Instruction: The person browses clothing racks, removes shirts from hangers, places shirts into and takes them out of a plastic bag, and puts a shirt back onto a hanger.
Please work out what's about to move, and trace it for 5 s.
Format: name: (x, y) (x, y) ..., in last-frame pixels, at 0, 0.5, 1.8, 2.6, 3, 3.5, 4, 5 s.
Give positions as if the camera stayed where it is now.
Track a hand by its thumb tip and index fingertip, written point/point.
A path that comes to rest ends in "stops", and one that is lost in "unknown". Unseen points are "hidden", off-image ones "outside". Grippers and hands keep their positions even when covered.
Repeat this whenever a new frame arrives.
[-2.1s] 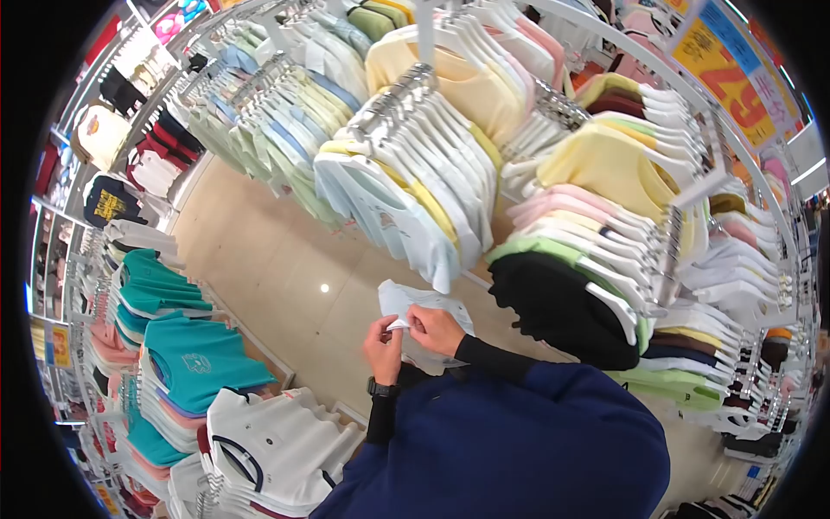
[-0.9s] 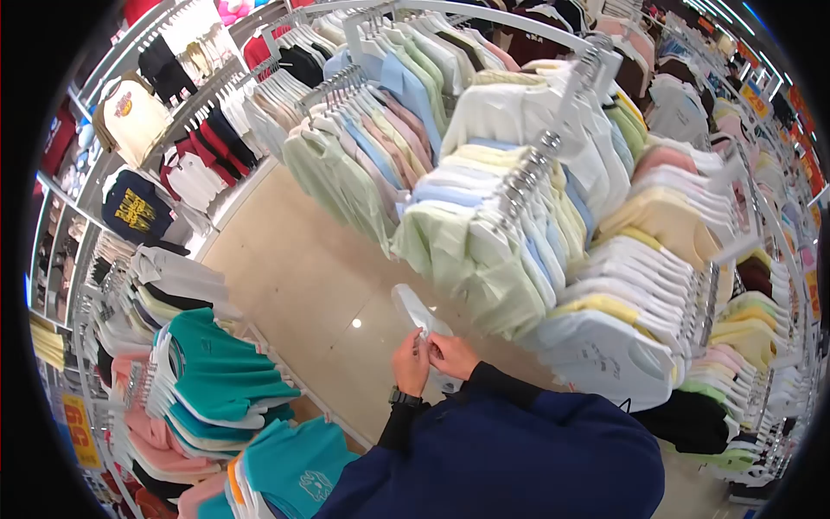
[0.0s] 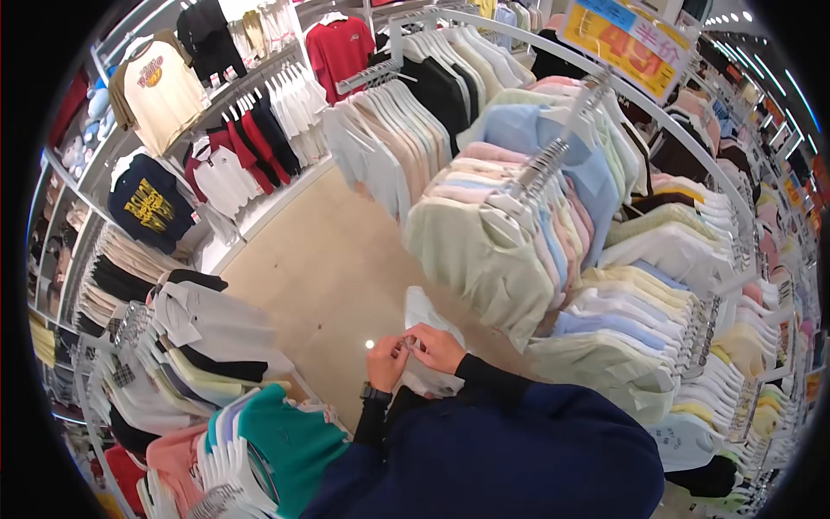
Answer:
white plastic bag: (431, 340) (344, 283) (270, 132) (325, 83) (358, 66) (395, 50) (452, 45) (509, 51)
pink Alcatraz Island T-shirt: hidden hidden hidden hidden (464, 59) (464, 59) (464, 59) (487, 62)
left hand: (405, 345)/(402, 342) (343, 277)/(341, 274) (272, 124)/(273, 124) (328, 75)/(330, 76) (362, 55)/(365, 57) (407, 42)/(407, 45) (467, 50)/(474, 47) (513, 55)/(519, 55)
right hand: (415, 347)/(409, 336) (345, 276)/(344, 269) (275, 124)/(276, 124) (332, 85)/(334, 84) (368, 62)/(370, 62) (420, 50)/(424, 51) (474, 49)/(479, 52) (467, 52)/(471, 55)

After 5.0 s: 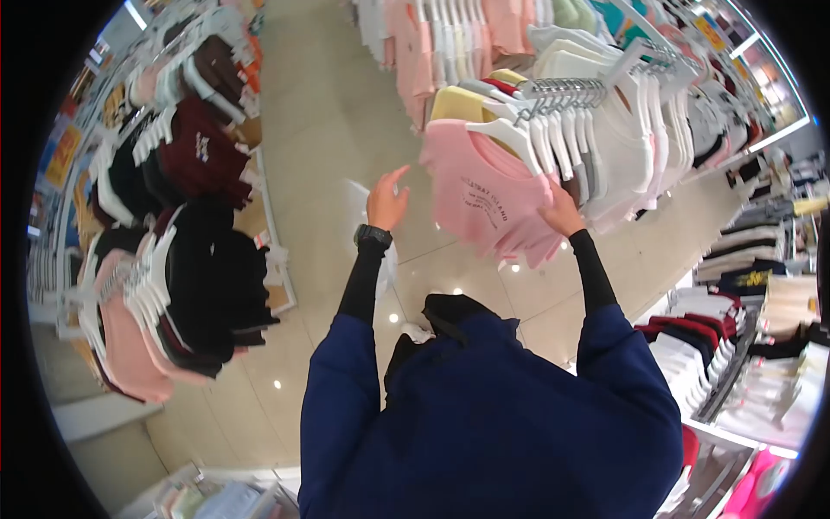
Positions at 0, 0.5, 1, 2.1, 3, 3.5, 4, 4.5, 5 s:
white plastic bag: (373, 247) (396, 157) (398, 176) (360, 164) (379, 162) (346, 179) (344, 164) (359, 150) (362, 132)
pink Alcatraz Island T-shirt: (486, 195) (486, 183) (476, 178) (450, 182) (458, 166) (450, 149) (440, 150) stops
left hand: (405, 190)/(404, 166) (439, 131)/(443, 117) (420, 143)/(418, 143) (391, 122)/(393, 124) (383, 183)/(390, 192) (392, 159)/(392, 172) (387, 156)/(383, 171) (373, 167)/(377, 174) (369, 181)/(379, 172)
right hand: (541, 207)/(546, 174) (541, 204)/(541, 179) (505, 228)/(509, 231) (413, 235)/(424, 241) (425, 189)/(423, 181) (374, 171)/(397, 162) (366, 167)/(386, 160) (368, 178)/(377, 167) (367, 191)/(369, 181)

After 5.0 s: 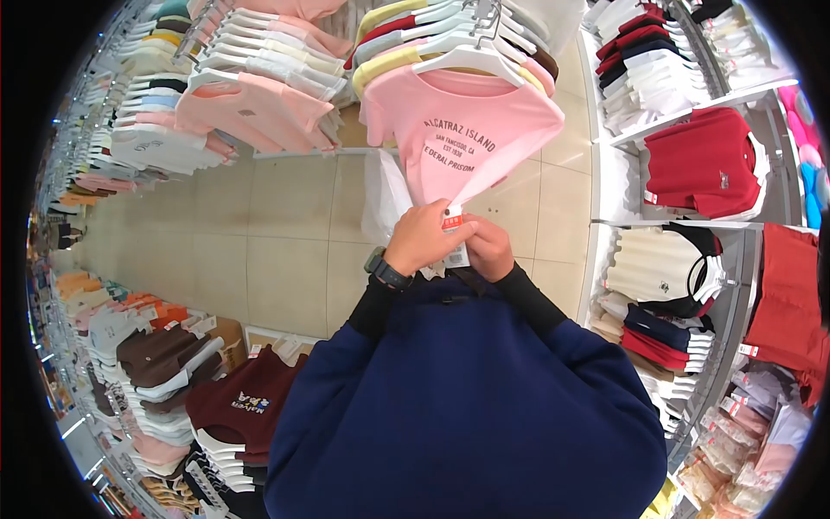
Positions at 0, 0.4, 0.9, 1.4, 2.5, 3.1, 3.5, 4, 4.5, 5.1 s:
white plastic bag: (386, 208) (416, 254) (409, 245) (411, 213) (405, 231) (412, 190) (394, 154) (386, 206) (323, 217) (242, 227)
pink Alcatraz Island T-shirt: (458, 136) (461, 134) (461, 138) (463, 137) (465, 134) (464, 105) (467, 103) (452, 131) (443, 118) (443, 118)
left hand: (471, 229)/(448, 212) (463, 207)/(457, 198) (462, 212)/(459, 201) (465, 234)/(462, 212) (431, 213)/(426, 216) (396, 135)/(389, 118) (379, 91)/(368, 77) (376, 157)/(371, 151) (310, 187)/(307, 184) (228, 227)/(231, 213)
right hand: (463, 235)/(459, 228) (469, 220)/(467, 217) (468, 226)/(467, 219) (464, 220)/(467, 199) (502, 210)/(501, 203) (543, 101)/(548, 85) (540, 101)/(545, 86) (511, 152)/(515, 151) (489, 161)/(501, 154) (268, 152)/(264, 153)

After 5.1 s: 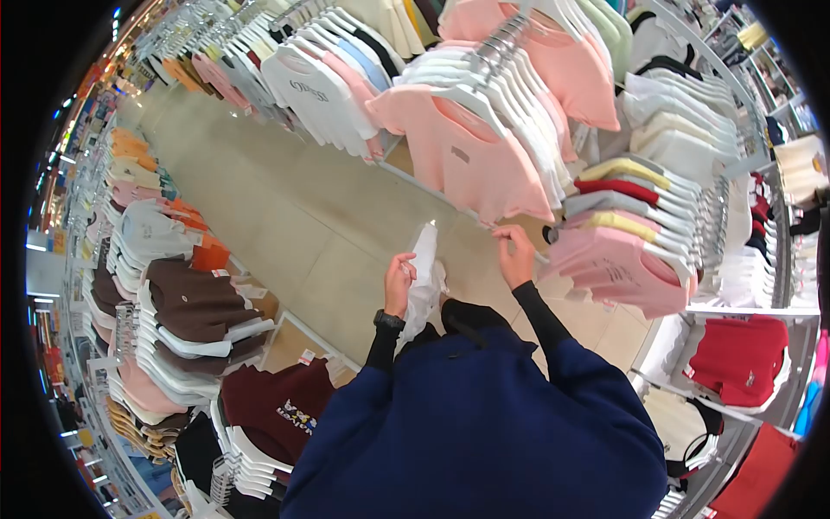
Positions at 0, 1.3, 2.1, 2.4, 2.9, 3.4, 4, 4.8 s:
white plastic bag: (421, 279) (253, 177) (223, 143) (215, 102) (210, 86) (211, 117) (199, 145) (197, 153)
gray T-shirt with rocking horse logo: hidden (212, 84) (216, 64) (232, 66) (235, 73) (239, 94) (212, 79) (199, 92)
left hand: (405, 268)/(413, 256) (230, 182)/(237, 180) (218, 117)/(218, 117) (212, 82)/(210, 74) (217, 68)/(219, 60) (217, 97)/(219, 98) (205, 128)/(211, 127) (199, 132)/(201, 135)
right hand: (503, 237)/(500, 236) (255, 148)/(253, 149) (237, 85)/(246, 70) (244, 90)/(259, 86) (256, 108)/(268, 108) (240, 141)/(253, 140) (216, 104)/(218, 107) (211, 102)/(208, 103)

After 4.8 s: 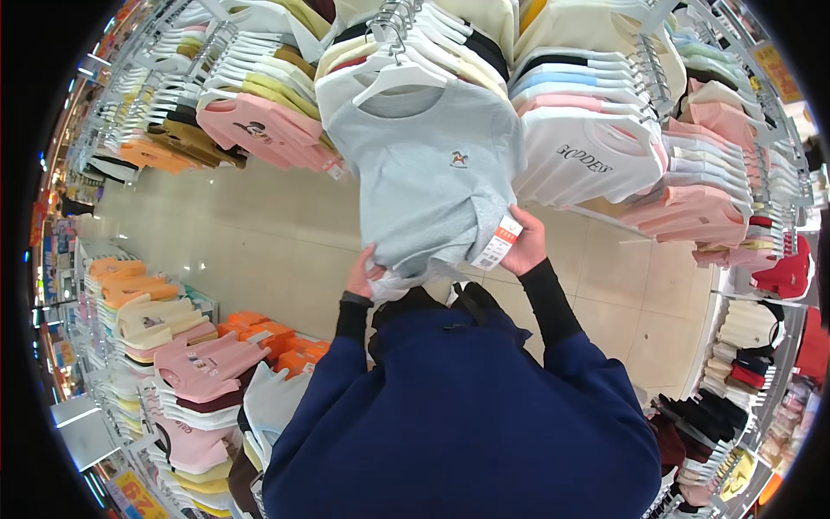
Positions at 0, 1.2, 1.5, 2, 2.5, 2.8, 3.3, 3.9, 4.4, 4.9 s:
white plastic bag: (396, 285) (335, 311) (391, 255) (382, 289) (382, 298) (439, 280) (421, 275) (396, 264) (377, 172) (361, 163)
gray T-shirt with rocking horse logo: (423, 175) (429, 166) (446, 151) (449, 154) (442, 156) (446, 166) (434, 159) (407, 145) (385, 113) (346, 108)
dark red T-shirt on white hanger: (474, 93) (474, 93) (474, 93) (474, 93) (474, 93) (474, 93) (474, 93) (474, 93) (474, 93) (456, 97)
left hand: (372, 245)/(377, 249) (389, 262)/(373, 243) (462, 267)/(450, 246) (454, 253)/(453, 240) (457, 251)/(458, 244) (441, 235)/(443, 238) (435, 234)/(432, 234) (413, 235)/(411, 234) (366, 115)/(371, 108) (398, 85)/(397, 78)
right hand: (512, 205)/(486, 202) (483, 230)/(474, 229) (475, 228)/(467, 221) (486, 249)/(484, 216) (486, 251)/(484, 241) (490, 233)/(492, 212) (480, 237)/(478, 234) (462, 112)/(465, 92) (443, 113)/(444, 81) (413, 116)/(411, 84)

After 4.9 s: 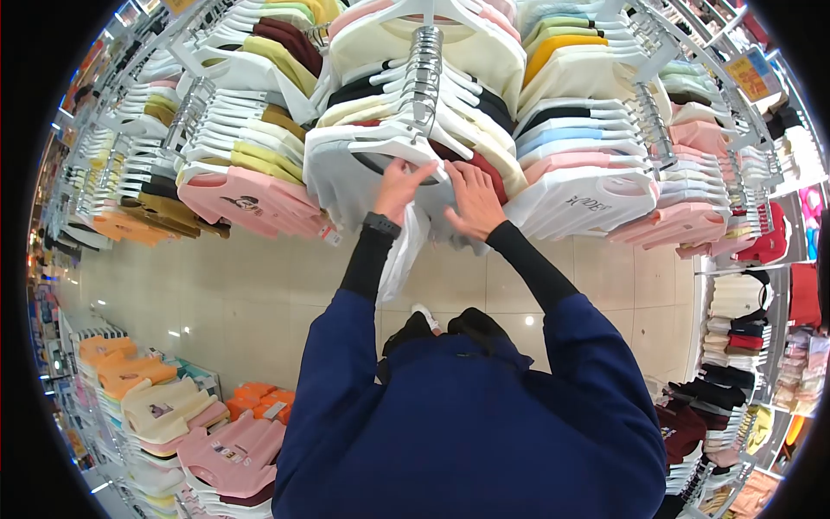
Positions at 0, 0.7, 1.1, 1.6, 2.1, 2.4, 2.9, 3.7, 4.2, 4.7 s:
white plastic bag: (403, 253) (430, 273) (449, 263) (436, 263) (411, 258) (394, 260) (400, 239) (330, 276) (347, 290) (346, 309)
gray T-shirt with rocking horse logo: (376, 192) (413, 197) (449, 199) (409, 186) (422, 186) (418, 183) (437, 170) (362, 158) stops
dark red T-shirt on white hanger: (486, 171) (469, 149) (524, 167) (606, 228) (556, 262) (508, 260) (511, 253) (411, 207) (412, 210) (407, 224)
left hand: (433, 166)/(426, 154) (461, 161)/(435, 152) (469, 157)/(441, 152) (458, 152)/(447, 151) (415, 152)/(414, 153) (419, 148)/(423, 155) (425, 122)/(428, 130) (332, 207)/(336, 206) (342, 231)/(342, 225) (329, 259)/(330, 253)
right hand: (451, 199)/(448, 164) (481, 144)/(490, 131) (573, 167)/(580, 154) (698, 244)/(703, 230) (653, 271)/(656, 253) (588, 254)/(590, 232) (567, 252)/(569, 235) (457, 178)/(459, 170) (485, 209)/(487, 195) (465, 256)/(464, 249)

